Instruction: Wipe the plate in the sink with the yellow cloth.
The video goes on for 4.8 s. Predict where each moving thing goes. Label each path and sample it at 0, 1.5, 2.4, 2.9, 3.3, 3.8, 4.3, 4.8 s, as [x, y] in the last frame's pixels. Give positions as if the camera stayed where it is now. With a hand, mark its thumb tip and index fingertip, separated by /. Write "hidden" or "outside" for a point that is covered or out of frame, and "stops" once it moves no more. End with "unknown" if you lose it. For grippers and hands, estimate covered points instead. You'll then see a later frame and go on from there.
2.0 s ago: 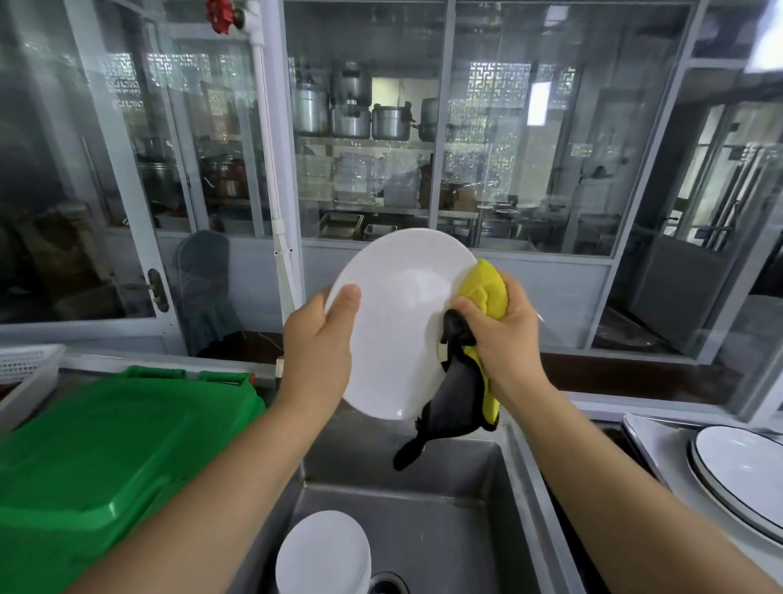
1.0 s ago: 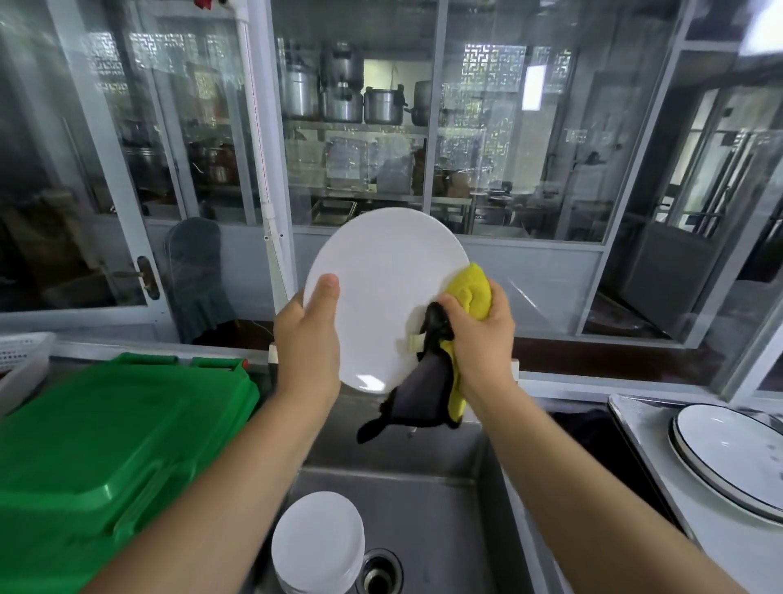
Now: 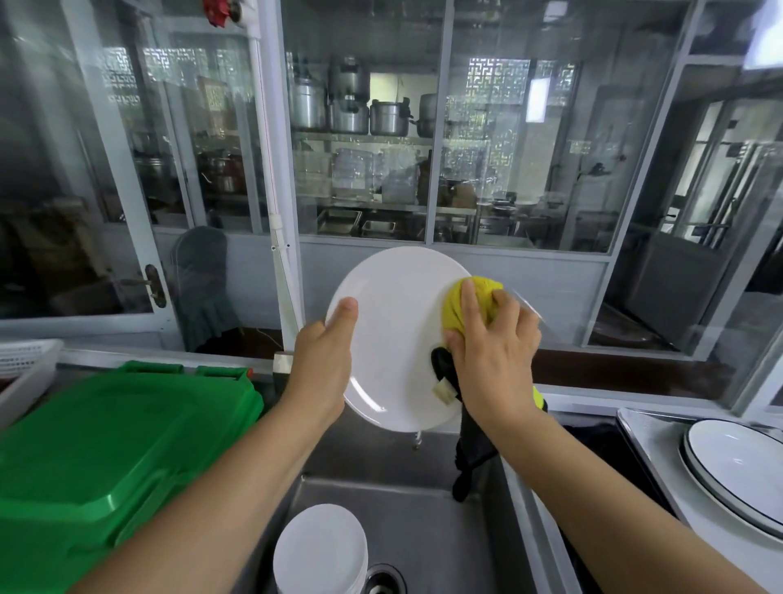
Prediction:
white plate: [406, 339] [419, 369] [391, 319] [386, 333] [402, 331] [393, 332] [395, 353] [389, 359]
yellow and black cloth: [472, 349] [452, 319] [417, 396] [473, 394] [469, 402] [418, 395] [438, 342] [453, 366]
left hand: [346, 294]/[359, 317] [359, 296]/[378, 337] [309, 289]/[338, 302] [291, 302]/[323, 315] [341, 320]/[331, 308] [349, 307]/[356, 313] [360, 318]/[365, 328] [349, 318]/[356, 327]
right hand: [452, 331]/[472, 286] [410, 325]/[397, 282] [382, 408]/[366, 373] [472, 310]/[462, 304] [449, 333]/[452, 310] [370, 391]/[382, 357] [393, 329]/[403, 293] [437, 362]/[424, 327]

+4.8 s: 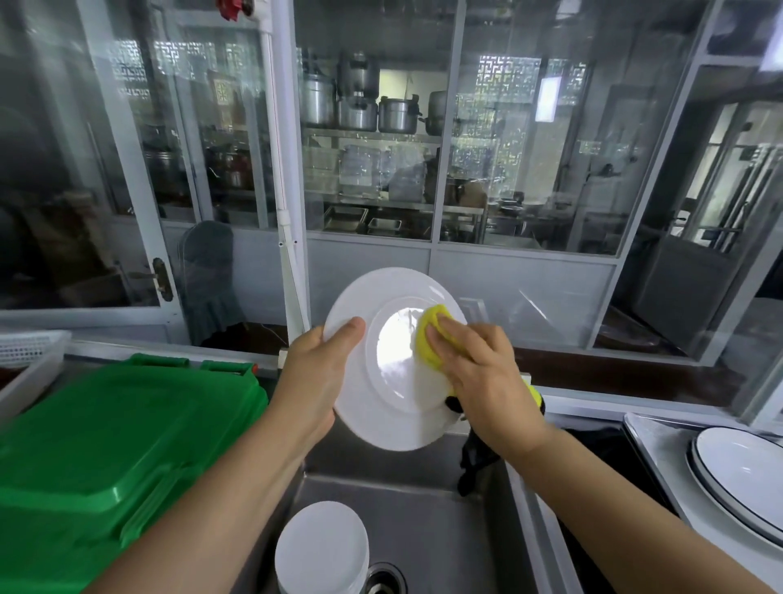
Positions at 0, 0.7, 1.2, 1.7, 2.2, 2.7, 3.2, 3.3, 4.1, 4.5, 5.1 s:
white plate: [398, 359] [404, 364] [413, 372] [407, 363] [413, 346] [409, 359] [403, 363] [402, 354] [403, 388] [403, 344] [400, 351]
yellow and black cloth: [462, 367] [487, 360] [474, 375] [484, 374] [485, 348] [486, 375] [472, 342] [478, 352] [463, 371] [480, 366] [487, 381]
left hand: [359, 317]/[365, 326] [362, 321]/[370, 321] [394, 330]/[401, 324] [395, 319]/[397, 317] [405, 298]/[408, 297] [393, 327]/[385, 317] [410, 309]/[414, 310] [401, 302]/[407, 303] [410, 336]/[407, 338] [372, 292]/[380, 295] [347, 294]/[359, 300]
right hand: [446, 363]/[433, 328] [481, 335]/[460, 311] [460, 295]/[450, 279] [449, 334]/[478, 282] [447, 312]/[469, 254] [447, 327]/[471, 280] [421, 328]/[429, 260] [433, 315]/[453, 256] [413, 364]/[419, 293] [447, 318]/[473, 270] [465, 320]/[479, 279]

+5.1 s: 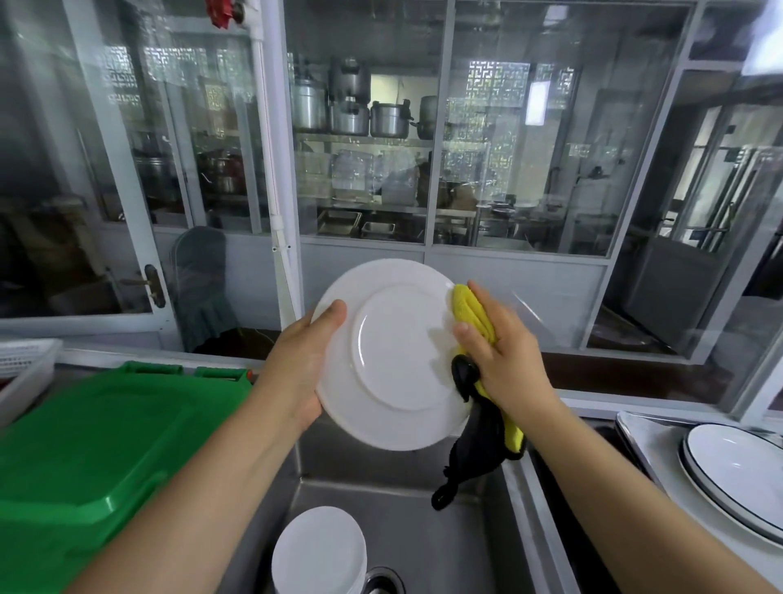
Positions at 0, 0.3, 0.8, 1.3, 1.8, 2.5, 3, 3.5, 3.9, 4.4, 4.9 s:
white plate: [394, 354] [367, 337] [324, 347] [336, 390] [459, 434] outside outside outside stops
yellow and black cloth: [480, 382] [435, 408] [352, 418] [356, 397] [591, 523] outside outside outside outside outside outside
left hand: [340, 298]/[352, 304] [303, 309]/[318, 310] [261, 333]/[286, 332] [293, 348]/[308, 354] [416, 379]/[428, 382] outside outside outside outside outside outside
right hand: [457, 322]/[470, 281] [423, 368]/[437, 331] [324, 421]/[316, 387] [327, 397]/[319, 362] [584, 500]/[578, 460] outside outside outside outside outside outside

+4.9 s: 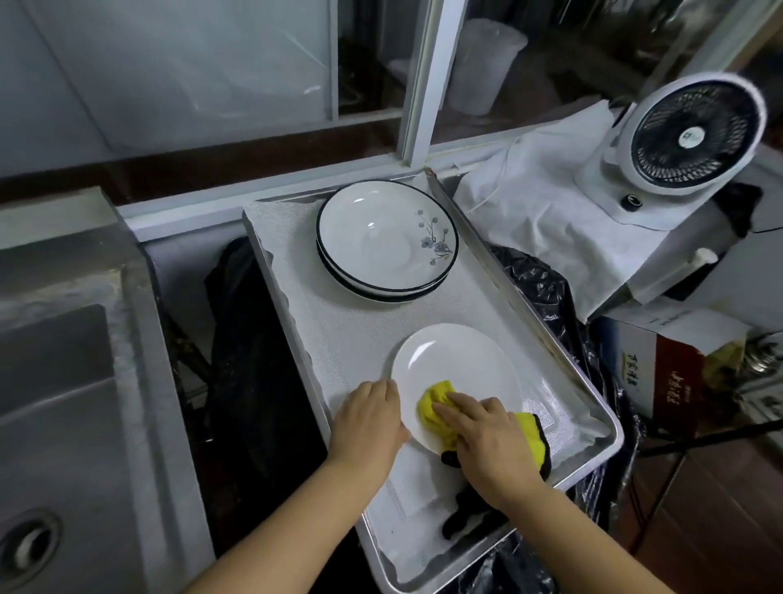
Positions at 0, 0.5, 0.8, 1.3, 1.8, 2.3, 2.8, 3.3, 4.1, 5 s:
yellow and black cloth: [477, 431] [393, 445] outside outside outside outside outside outside hidden hidden
left hand: [409, 412]/[397, 373] [304, 472]/[303, 429] outside outside outside outside outside outside unknown
right hand: [457, 454]/[436, 420] [385, 444]/[356, 407] [2, 482]/outside outside outside outside outside outside unknown

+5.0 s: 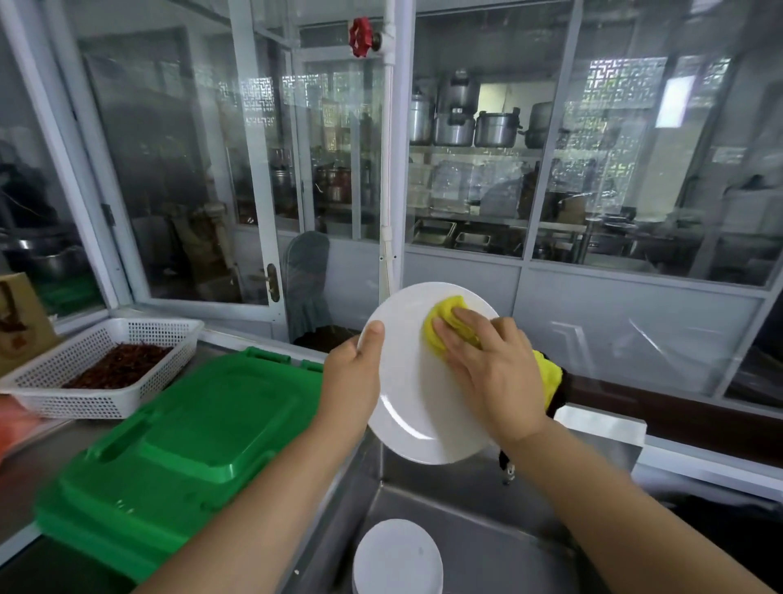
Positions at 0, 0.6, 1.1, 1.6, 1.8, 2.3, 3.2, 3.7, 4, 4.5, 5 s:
yellow and black cloth: [483, 347] [511, 324] [473, 368] [510, 432] [540, 412] [518, 439] [559, 349] [575, 416] [553, 406] [541, 421] [527, 423]
white plate: [434, 372] [456, 376] [474, 379] [472, 377] [466, 368] [461, 364] [474, 387] [477, 376] [484, 370] [483, 361] [481, 373]
left hand: [373, 320]/[389, 356] [384, 324]/[411, 354] [387, 326]/[436, 341] [404, 324]/[420, 341] [395, 319]/[414, 335] [393, 321]/[411, 341] [416, 344]/[428, 358] [424, 352]/[421, 360] [454, 323]/[468, 355] [447, 336]/[451, 339] [445, 331]/[451, 337]
right hand: [447, 347]/[438, 322] [475, 312]/[471, 283] [420, 369]/[406, 337] [474, 448]/[439, 441] [512, 419]/[481, 402] [493, 445]/[465, 423] [523, 327]/[528, 291] [542, 364]/[557, 355] [529, 377]/[530, 375] [519, 417]/[538, 376] [498, 419]/[480, 392]

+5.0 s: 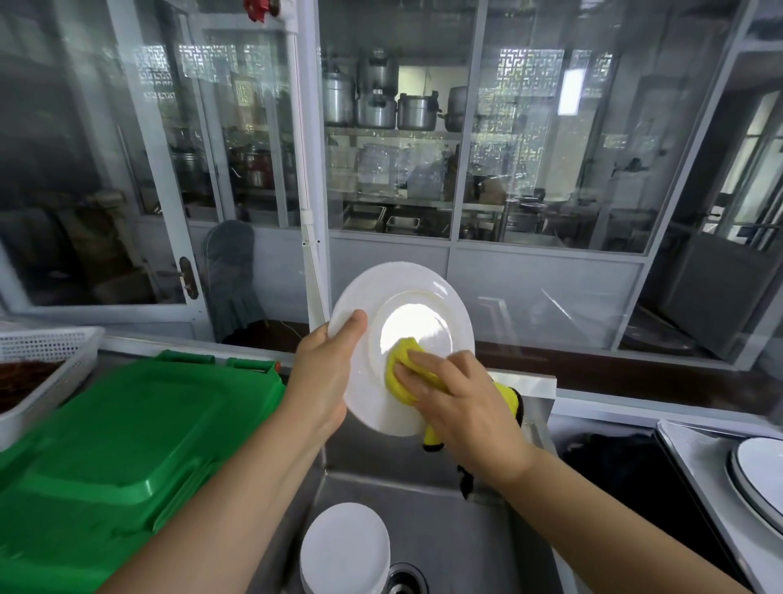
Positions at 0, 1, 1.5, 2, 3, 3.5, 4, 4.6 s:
yellow and black cloth: [443, 389] [436, 336] [470, 372] [472, 342] [482, 354] [497, 363] [485, 345] [468, 403]
white plate: [403, 348] [412, 392] [413, 336] [416, 380] [413, 375] [421, 329] [427, 385] [396, 323]
left hand: [361, 309]/[369, 315] [410, 340]/[413, 354] [390, 328]/[397, 318] [414, 332]/[413, 337] [414, 318]/[409, 331] [376, 300]/[383, 296] [422, 343]/[410, 339] [335, 295]/[347, 294]
right hand: [416, 389]/[398, 366] [405, 320]/[396, 290] [461, 312]/[478, 289] [426, 341]/[431, 278] [435, 346]/[446, 279] [477, 313]/[510, 269] [461, 323]/[459, 282] [468, 373]/[486, 329]

